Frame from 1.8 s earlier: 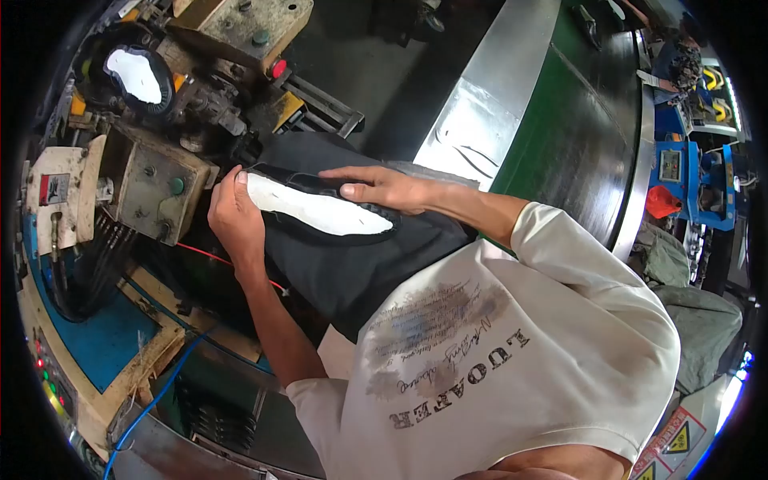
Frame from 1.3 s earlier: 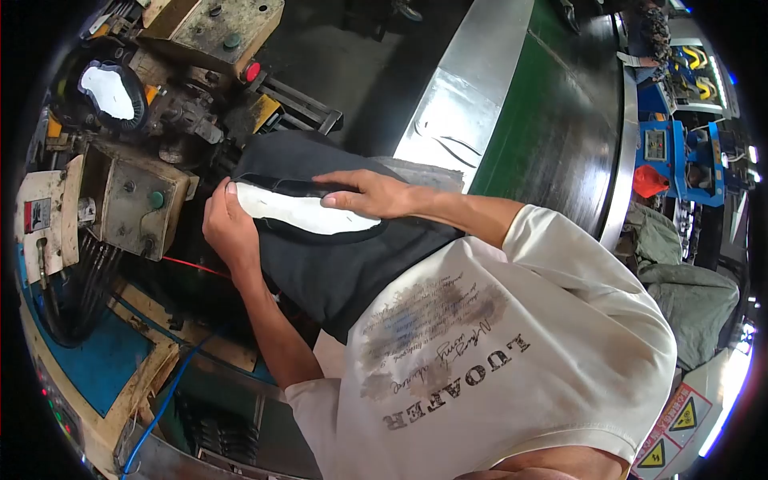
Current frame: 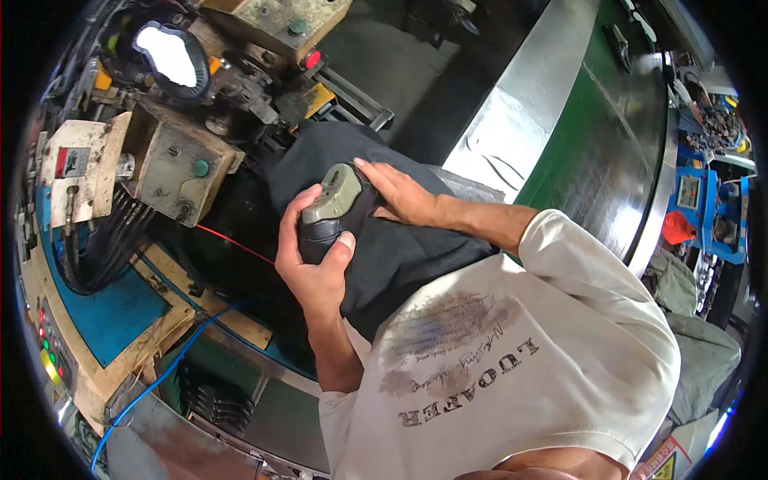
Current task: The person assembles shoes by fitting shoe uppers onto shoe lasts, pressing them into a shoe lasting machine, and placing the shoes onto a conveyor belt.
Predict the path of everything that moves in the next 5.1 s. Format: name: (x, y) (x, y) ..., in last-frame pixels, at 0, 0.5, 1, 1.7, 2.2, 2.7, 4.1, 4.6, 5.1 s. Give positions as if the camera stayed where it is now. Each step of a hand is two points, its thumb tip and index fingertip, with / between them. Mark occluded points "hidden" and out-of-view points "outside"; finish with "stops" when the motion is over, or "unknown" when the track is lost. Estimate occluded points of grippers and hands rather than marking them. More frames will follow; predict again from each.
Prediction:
black shoe on last with white insole: (335, 214) (297, 219) (287, 208) (276, 41) (130, 52) (122, 54) hidden hidden hidden
black shoe on last with white insole: (172, 58) (172, 58) (172, 58) (171, 58) (174, 231) (238, 240) (237, 353) (225, 379) (224, 394)
left hand: (343, 239)/(311, 192) (267, 215)/(262, 206) (245, 210)/(246, 207) (148, 59)/(167, 54) (156, 264)/(176, 210) (220, 255)/(244, 228) (234, 353)/(225, 360) (240, 380)/(214, 376) (238, 388)/(224, 387)
right hand: (372, 216)/(355, 160) (361, 245)/(309, 242) (349, 231)/(307, 233) (335, 106)/(287, 68) (177, 88)/(140, 78) (159, 88)/(140, 72) (286, 85)/(262, 80) (347, 116)/(339, 113) (338, 120)/(328, 115)

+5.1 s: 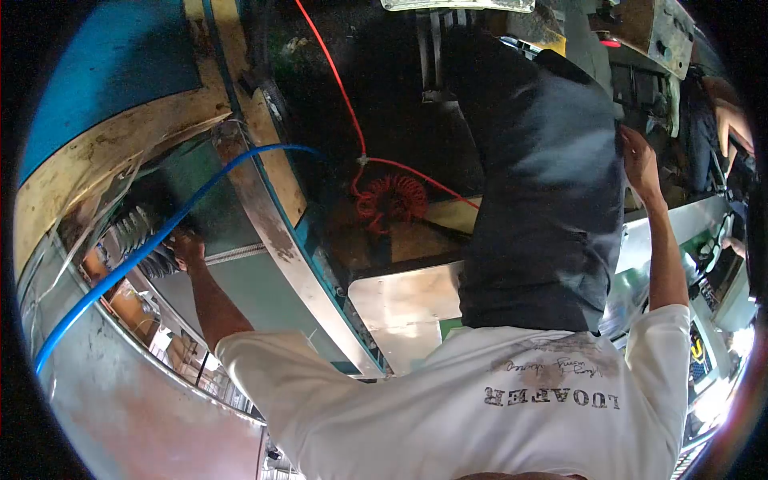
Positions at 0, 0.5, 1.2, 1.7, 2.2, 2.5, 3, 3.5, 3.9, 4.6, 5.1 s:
black shoe on last with white insole: hidden hidden hidden hidden hidden hidden hidden (590, 101) (205, 248) (169, 201) (205, 256)
left hand: (191, 231)/(173, 222) (217, 234)/(192, 219) (501, 157)/(505, 139) (572, 145)/(565, 112) unknown
right hand: (625, 143)/(621, 125) (627, 139)/(621, 114) (607, 142)/(618, 121) (616, 141)/(622, 121) (618, 138)/(621, 119) (616, 137)/(620, 119) (622, 132)/(622, 118) (613, 128)/(618, 112) (608, 122)/(613, 105) (605, 117)/(608, 98) (609, 123)/(614, 105)

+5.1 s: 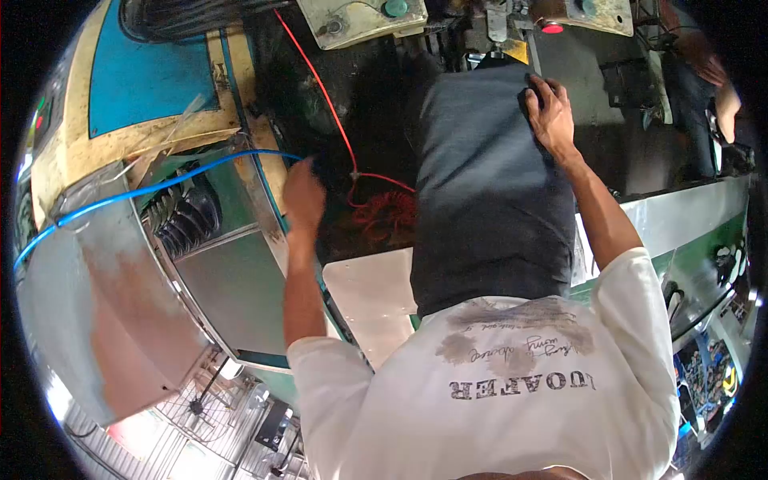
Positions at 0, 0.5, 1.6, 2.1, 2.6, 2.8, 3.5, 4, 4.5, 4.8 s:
left hand: (308, 176)/(310, 158) (490, 119)/(489, 99) (489, 117)/(489, 97) (609, 12)/(615, 5) outside outside outside outside outside outside
right hand: (528, 92)/(534, 75) (643, 248)/(654, 244) (517, 328)/(520, 337) (517, 331)/(519, 342) (528, 327)/(529, 340) (532, 326)/(534, 340) (567, 305)/(580, 319) (571, 285)/(581, 268) (545, 279)/(551, 282) (554, 288)/(559, 281)

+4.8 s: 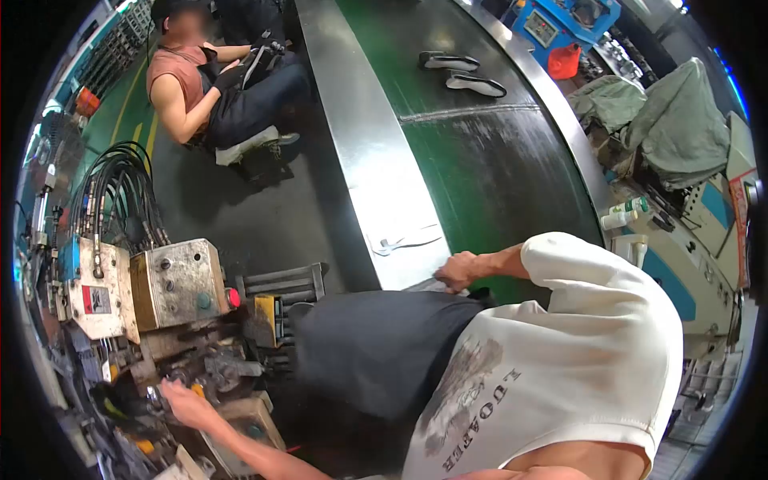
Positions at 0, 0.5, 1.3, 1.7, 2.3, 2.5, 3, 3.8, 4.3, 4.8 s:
left hand: (172, 385)/(166, 381) (175, 380)/(178, 380) (178, 372)/(180, 371) (176, 367)/(183, 370) (181, 364)/(184, 365) stops
right hand: (450, 294)/(445, 281) (447, 295)/(446, 280) (276, 368)/(277, 361) (301, 354)/(288, 345) (296, 364)/(289, 354) (290, 357)/(286, 348) stops

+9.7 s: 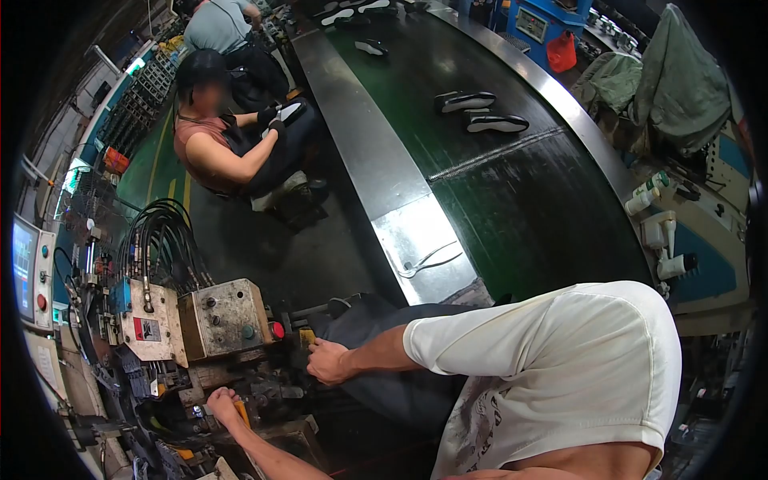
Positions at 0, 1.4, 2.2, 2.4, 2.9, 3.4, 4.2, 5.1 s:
right hand: (319, 376)/(322, 369) (320, 378)/(323, 369) (322, 378)/(323, 371) (310, 382)/(315, 376) outside outside outside (328, 389)/(329, 381)

